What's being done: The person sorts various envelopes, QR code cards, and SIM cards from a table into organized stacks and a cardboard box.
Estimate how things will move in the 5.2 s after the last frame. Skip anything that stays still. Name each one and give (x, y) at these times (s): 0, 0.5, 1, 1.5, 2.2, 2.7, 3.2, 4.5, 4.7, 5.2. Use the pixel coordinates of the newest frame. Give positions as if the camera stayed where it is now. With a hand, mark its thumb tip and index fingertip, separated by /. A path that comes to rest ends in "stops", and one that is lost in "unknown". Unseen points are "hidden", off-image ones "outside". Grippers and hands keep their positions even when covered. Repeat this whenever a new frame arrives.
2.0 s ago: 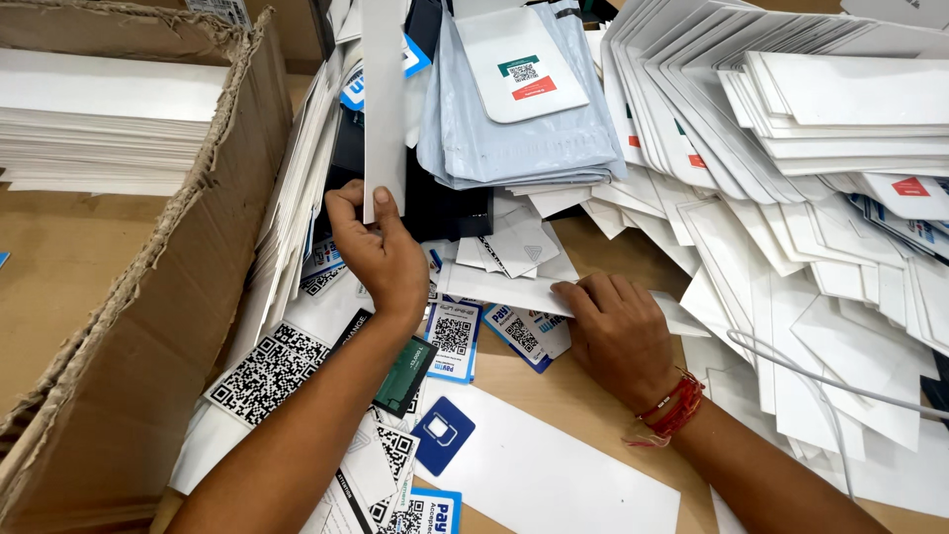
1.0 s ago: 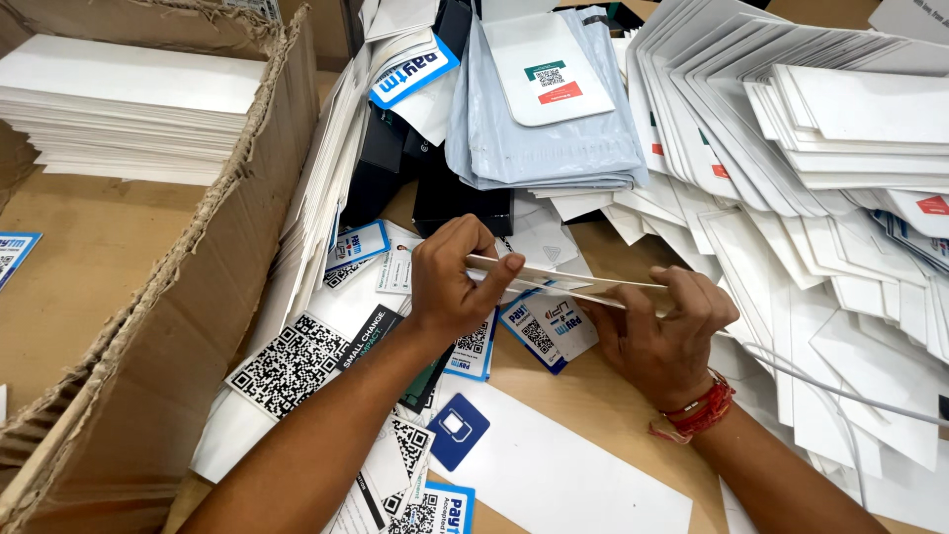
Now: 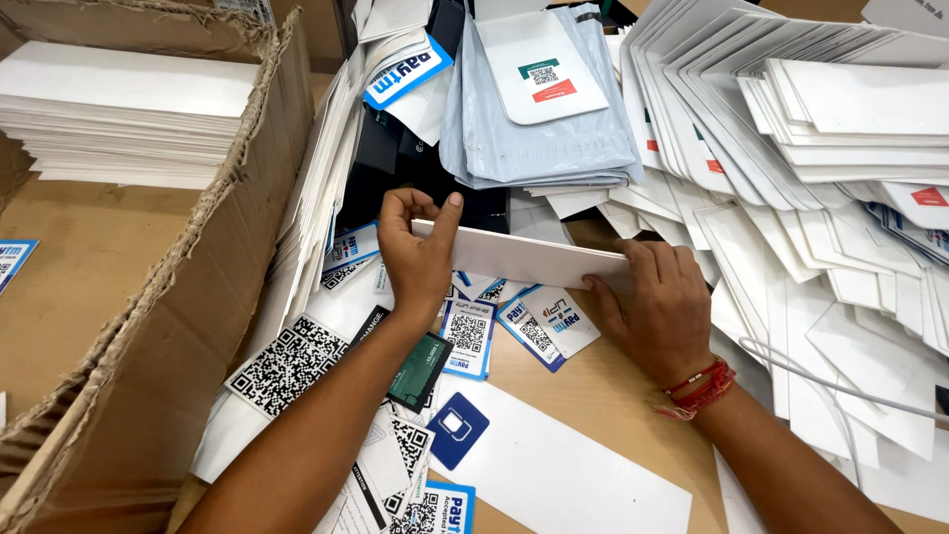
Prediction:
long white envelope: (522, 258) (529, 254) (532, 251) (543, 252) (539, 259) (531, 270) (523, 302) (499, 288) (508, 289) (521, 291)
long white envelope: hidden hidden hidden hidden (752, 265) (722, 257) (808, 308) hidden hidden hidden
left hand: (458, 198)/(433, 204) (501, 231)/(455, 231) (501, 222)/(439, 222) (498, 219)/(442, 223) (488, 215)/(437, 230) (470, 209)/(429, 227) (430, 192)/(421, 230) (409, 189)/(406, 208) (418, 193)/(424, 223) (504, 235)/(473, 235)
right hand: (590, 279)/(619, 245) (598, 274)/(643, 219) (619, 266)/(637, 220) (704, 298)/(714, 276) (673, 275)/(674, 223) (672, 287)/(667, 268) (854, 302)/(883, 297) (593, 299)/(611, 278) (573, 317)/(600, 283) (578, 311)/(597, 290)

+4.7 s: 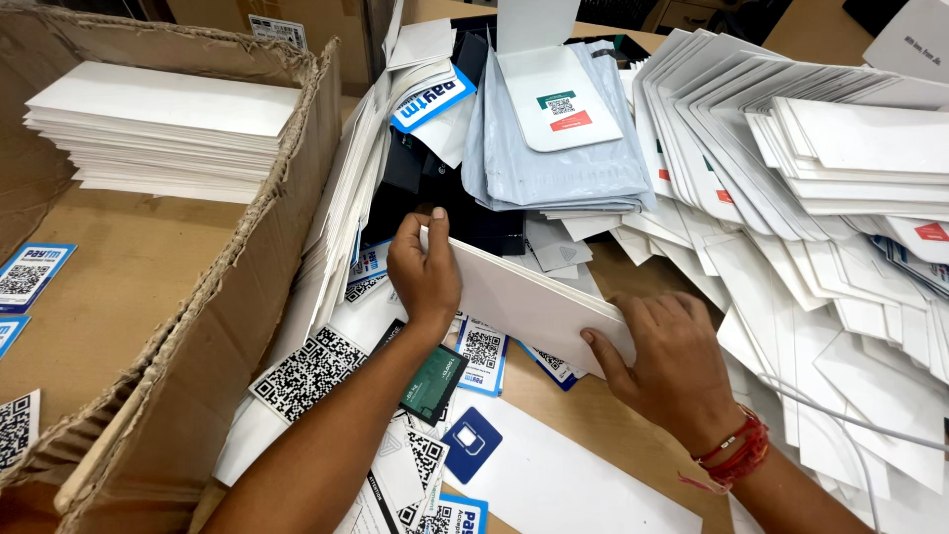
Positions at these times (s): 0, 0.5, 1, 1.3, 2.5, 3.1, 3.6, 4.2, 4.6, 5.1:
long white envelope: (528, 304) (540, 307) (536, 302) (499, 265) (140, 83) (179, 100) (201, 87) (198, 96) stops
left hand: (441, 210)/(445, 239) (524, 253)/(494, 252) (560, 295)/(515, 273) (523, 256)/(479, 213) unknown
right hand: (589, 334)/(616, 302) (593, 328)/(612, 309) (567, 354)/(608, 278) (535, 336)/(567, 239) (168, 122)/(196, 59) (195, 128)/(196, 88) (203, 111)/(194, 82) (527, 227)/(528, 213) (607, 326)/(619, 321) (608, 325)/(616, 321)

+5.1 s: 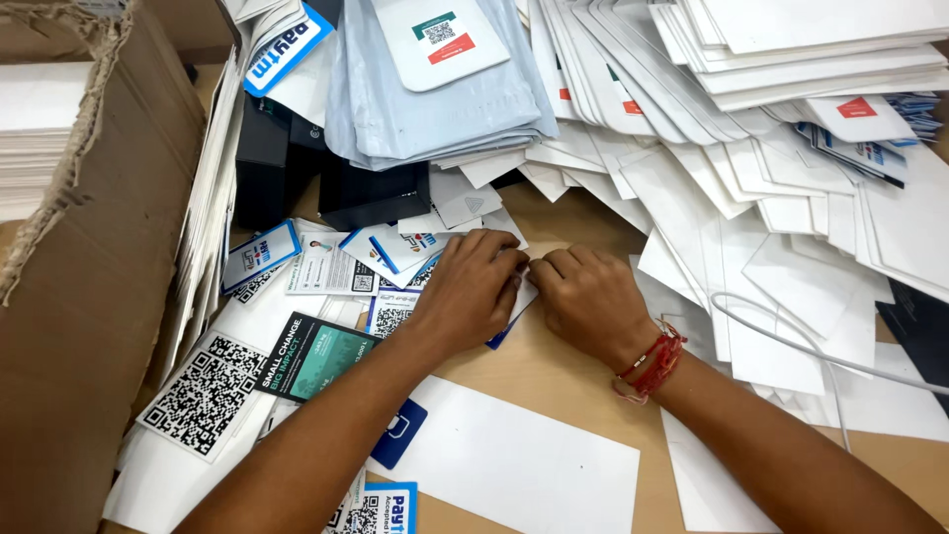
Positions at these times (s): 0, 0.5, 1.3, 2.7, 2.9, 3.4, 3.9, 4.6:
long white envelope: (685, 237) (674, 200) (518, 310) (552, 319) (553, 332) (528, 323) (471, 282) (487, 265)
long white envelope: hidden hidden hidden (742, 293) (644, 304) (519, 203) (474, 242) hidden
left hand: (513, 282)/(520, 262) (513, 285)/(519, 265) (504, 302)/(495, 238) (403, 201)/(428, 246) (371, 203)/(415, 243) (317, 200)/(366, 226) (266, 188)/(321, 207) (320, 183)/(348, 230)
right hand: (542, 279)/(550, 274) (638, 233)/(677, 230) (551, 329)/(543, 300) (775, 298)/(792, 273) (814, 261)/(835, 246) (667, 219)/(666, 213) (615, 279)/(591, 257) (577, 276)/(589, 241)

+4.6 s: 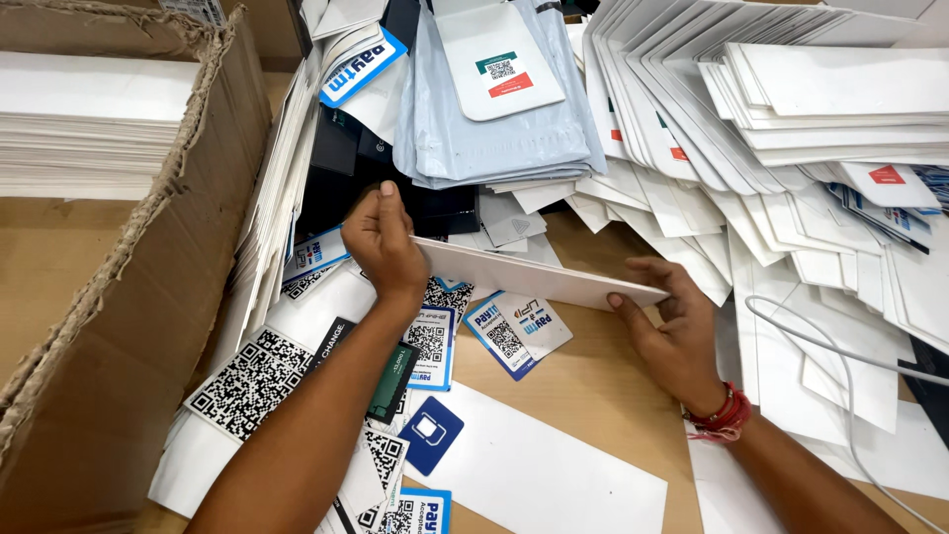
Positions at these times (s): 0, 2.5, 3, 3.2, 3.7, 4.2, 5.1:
long white envelope: (534, 279) outside outside (3, 82) outside (185, 20) (185, 20)
right hand: (616, 299)/(630, 267) (133, 134)/(139, 87) (133, 134)/(138, 89) (139, 124)/(146, 77) (93, 100)/(115, 77) (505, 301)/(514, 245) (762, 354)/(768, 329)

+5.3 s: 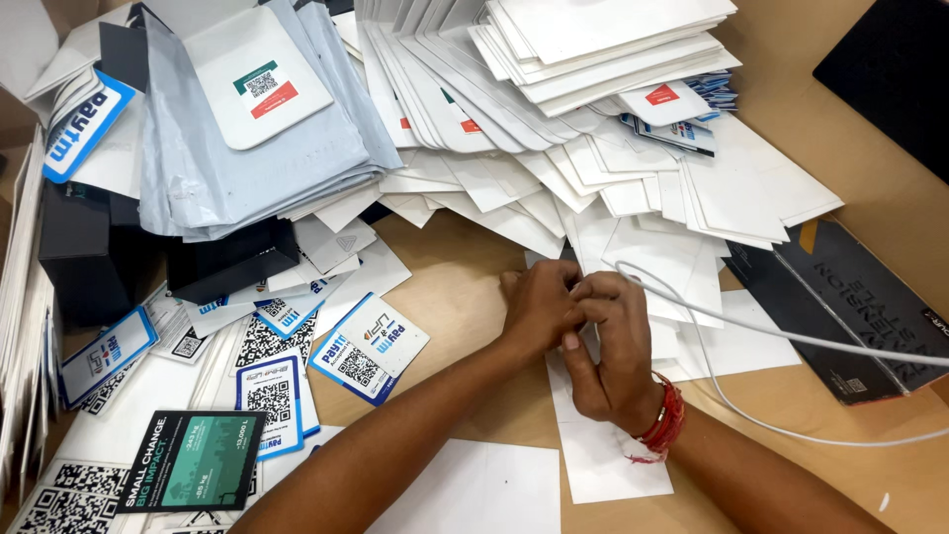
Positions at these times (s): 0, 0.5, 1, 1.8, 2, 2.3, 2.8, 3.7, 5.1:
long white envelope: (590, 240) (494, 275) (409, 303) (387, 331) (395, 325) (380, 313) (383, 314) (387, 310) (355, 333)
long white envelope: hidden hidden hidden (494, 202) (471, 183) (486, 186) (473, 184) (493, 246) hidden
left hand: (591, 302)/(574, 309) (451, 282)/(451, 274) (320, 319)/(315, 292) (307, 344)/(302, 332) (308, 334)/(298, 333) (296, 316)/(299, 316) (295, 317)/(301, 316) (300, 316)/(296, 303) (258, 317)/(211, 314)
right hand: (574, 328)/(576, 311) (552, 311)/(562, 277) (488, 289)/(507, 239) (500, 230)/(500, 208) (485, 210)/(479, 183) (495, 213)/(484, 201) (483, 209)/(469, 191) (643, 230)/(638, 232) (467, 282)/(465, 269)

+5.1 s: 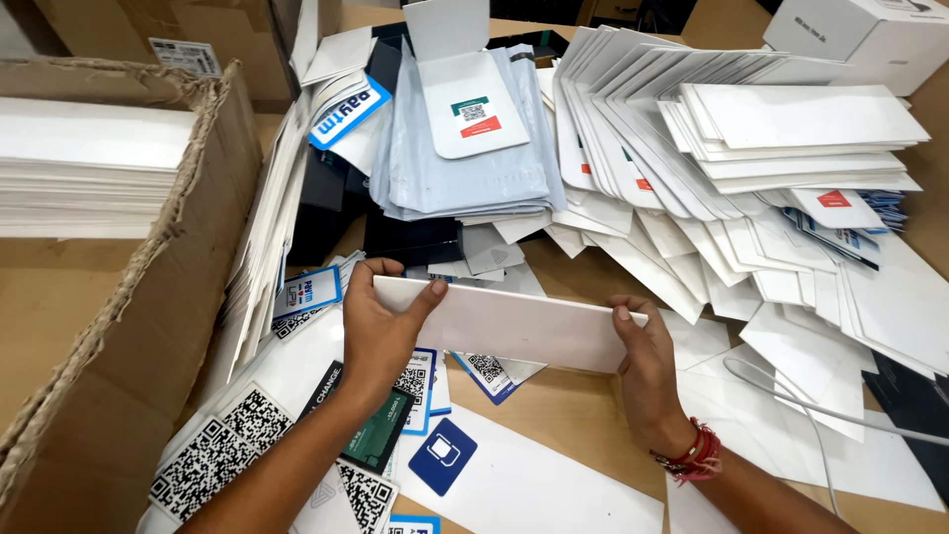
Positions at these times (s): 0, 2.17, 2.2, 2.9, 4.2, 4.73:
long white envelope: (512, 325) (73, 172) (70, 171) (93, 143) hidden hidden
left hand: (445, 285)/(405, 271) (34, 225)/outside (34, 225)/outside (91, 174)/(48, 142) (646, 365)/(628, 359) (633, 322)/(622, 323)
right hand: (618, 315)/(610, 304) (149, 179)/(140, 159) (146, 180)/(136, 160) (334, 331)/(333, 299) (711, 268)/(734, 232) (713, 232)/(751, 206)

